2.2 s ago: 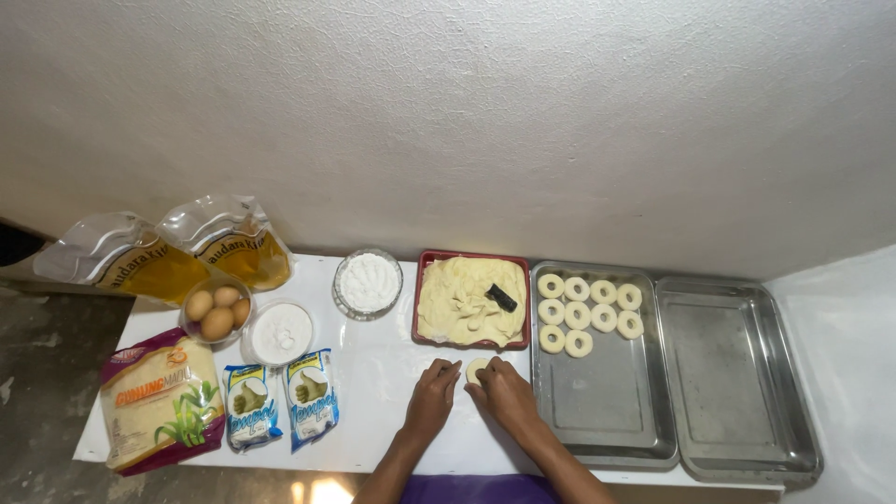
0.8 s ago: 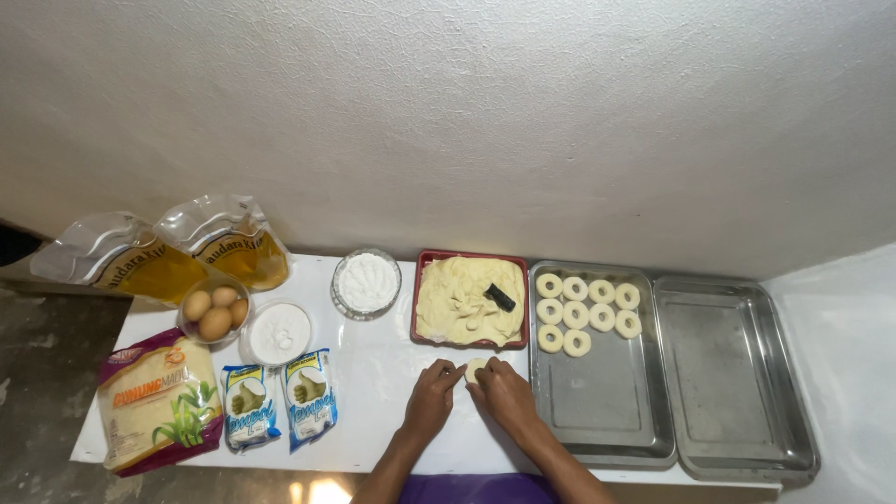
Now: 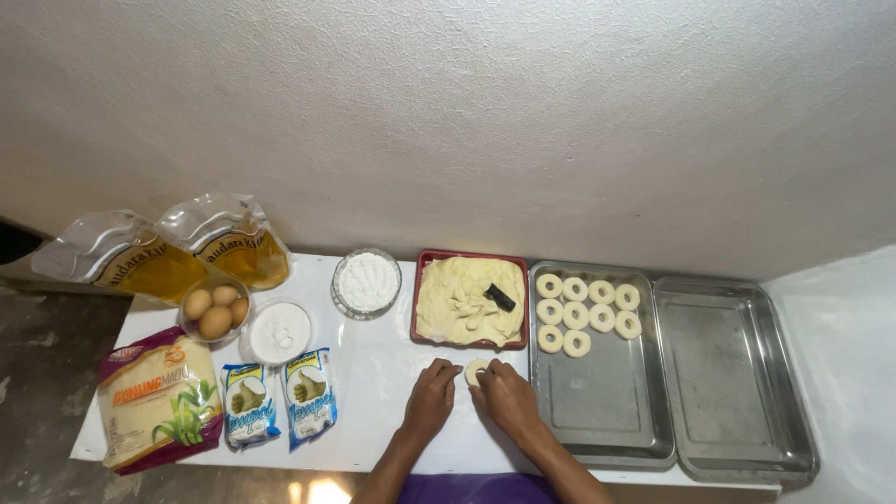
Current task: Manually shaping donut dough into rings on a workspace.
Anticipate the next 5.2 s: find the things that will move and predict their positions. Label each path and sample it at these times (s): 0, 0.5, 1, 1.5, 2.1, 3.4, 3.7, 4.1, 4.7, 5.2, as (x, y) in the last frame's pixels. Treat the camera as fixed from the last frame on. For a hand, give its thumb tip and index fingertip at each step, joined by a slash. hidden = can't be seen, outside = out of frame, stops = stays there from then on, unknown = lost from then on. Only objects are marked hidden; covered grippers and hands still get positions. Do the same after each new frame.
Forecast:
left hand: (453, 381)/(460, 369) (451, 384)/(462, 367) (452, 382)/(461, 367) (452, 381)/(460, 367) (453, 380)/(460, 366) (463, 396)/(464, 361) (455, 398)/(465, 364) (471, 390)/(465, 365) (483, 398)/(473, 361) (471, 393)/(466, 369)
right hand: (472, 390)/(481, 381) (474, 387)/(478, 377) (470, 388)/(479, 377) (477, 388)/(480, 378) (476, 387)/(480, 381) (464, 387)/(480, 356) (456, 395)/(470, 359) (468, 403)/(500, 365) (469, 417)/(502, 378) (466, 428)/(498, 380)

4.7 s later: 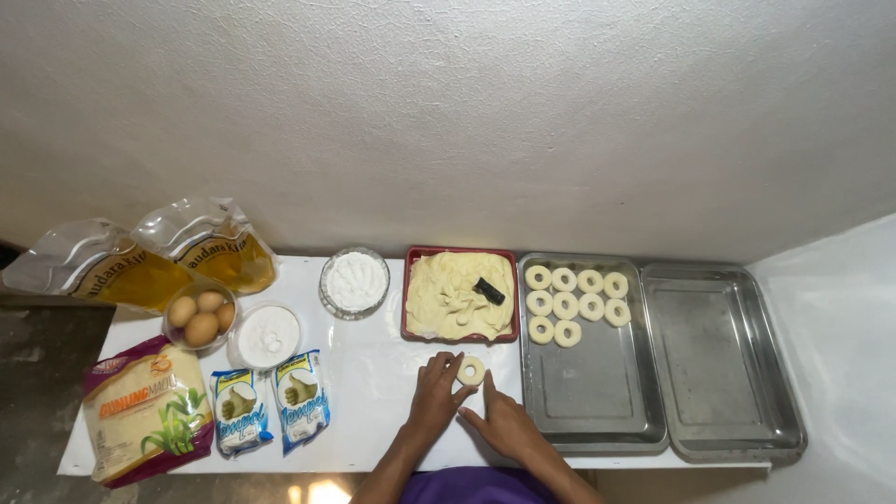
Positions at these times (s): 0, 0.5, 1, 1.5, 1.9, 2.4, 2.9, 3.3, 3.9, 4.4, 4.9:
left hand: (474, 391)/(463, 355) (462, 387)/(457, 363) (470, 399)/(455, 359) (451, 382)/(449, 375) (453, 391)/(453, 355) (462, 405)/(453, 360) (454, 395)/(443, 345) (455, 392)/(446, 346) (463, 393)/(455, 360) (454, 388)/(452, 380) (444, 377)/(448, 369)
right hand: (461, 411)/(492, 371) (457, 422)/(488, 372) (456, 436)/(481, 382) (470, 395)/(473, 373) (460, 386)/(464, 368) (477, 378)/(475, 356) (453, 393)/(456, 360) (452, 410)/(450, 380) (468, 431)/(473, 384) (471, 401)/(471, 380) (467, 404)/(467, 387)

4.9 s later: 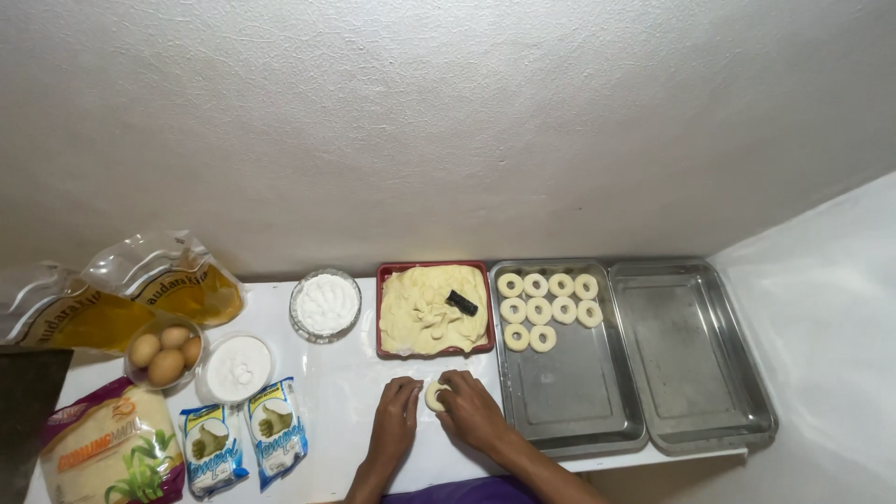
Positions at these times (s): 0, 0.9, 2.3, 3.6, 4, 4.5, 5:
pale dough ring: (438, 396) (468, 387) (567, 328) stops
left hand: (416, 393)/(420, 384) (428, 374)/(442, 377) (442, 378)/(450, 376) (438, 379)/(447, 378) (442, 380)/(450, 379) (434, 390)/(444, 384) (435, 391)/(444, 384)
right hand: (441, 418)/(440, 401) (483, 373)/(467, 374) (579, 328)/(571, 323) (568, 328)/(574, 321) (520, 326)/(523, 325) (433, 341)/(434, 331) (432, 340)/(435, 329)

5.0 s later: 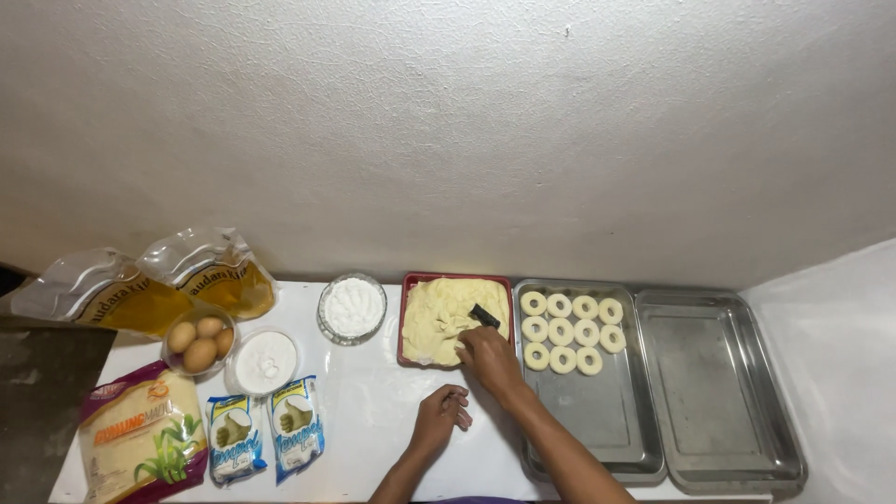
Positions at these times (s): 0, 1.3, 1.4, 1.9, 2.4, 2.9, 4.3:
small black cylindrical cutter: (484, 316) (484, 316) (484, 316) (491, 306) (449, 272) (439, 283) (374, 347)
small round dough piece: (459, 344) (461, 388) stops
left hand: (456, 401)/(466, 395) (442, 358)/(444, 345) (444, 352)/(444, 326) (437, 350)/(443, 318) (445, 357)/(447, 315) (436, 351)/(442, 335) (381, 354)/(370, 337)
right hand: (460, 350)/(463, 339) (486, 352)/(489, 343) (495, 331)/(505, 315) (486, 318)/(497, 306) (445, 279)/(454, 265) (439, 291)/(447, 278) (483, 365)/(482, 362)

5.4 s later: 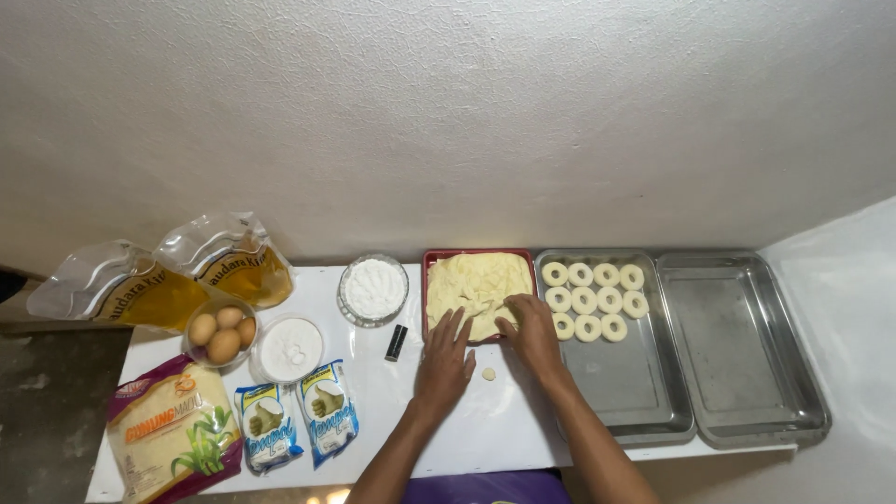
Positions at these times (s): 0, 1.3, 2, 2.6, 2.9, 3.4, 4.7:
left hand: (473, 357)/(468, 319) (483, 339)/(486, 301) (485, 339)/(486, 306) (488, 338)/(485, 303) (493, 339)/(485, 302) (491, 341)/(488, 301) (483, 337)/(488, 297)
right hand: (498, 321)/(509, 300) (498, 326)/(502, 313) (496, 314)/(488, 304) (500, 322)/(505, 314) (511, 327)/(515, 325) (516, 329)/(498, 311) (508, 326)/(507, 327)

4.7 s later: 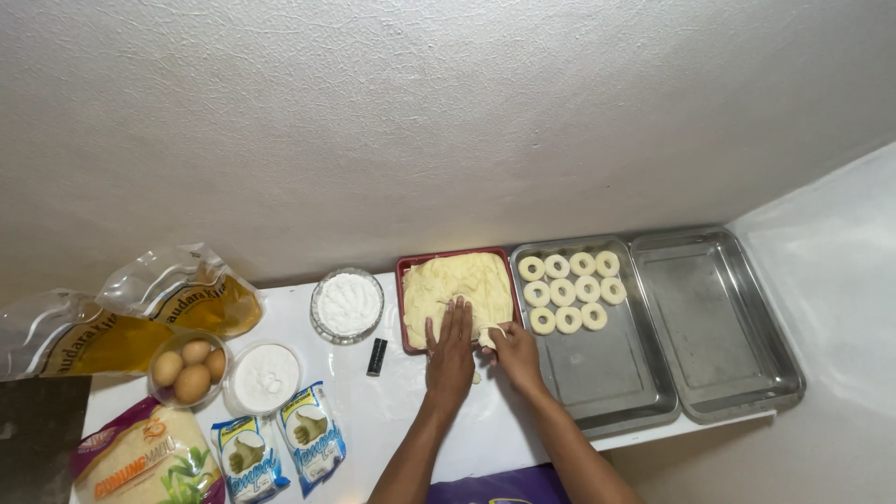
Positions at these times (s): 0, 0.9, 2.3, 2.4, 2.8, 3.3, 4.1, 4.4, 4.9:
lump of pale dough: (490, 336) (476, 331) (480, 324) (481, 325) (492, 327) (479, 329) (488, 333) (489, 342) (503, 377)
left hand: (465, 343)/(466, 303) (456, 348)/(465, 307) (464, 341)/(467, 302) (460, 343)/(467, 301) (461, 344)/(464, 302) (467, 338)/(463, 303) (464, 345)/(481, 306) (461, 352)/(479, 308) (453, 364)/(479, 308)
right hand: (490, 330)/(489, 330) (489, 323)/(469, 312) (480, 321)/(486, 319) (480, 317)/(488, 319) (488, 321)/(491, 324) (466, 327)/(492, 350) (484, 333)/(485, 342) (486, 342)/(486, 356) (504, 369)/(492, 381)

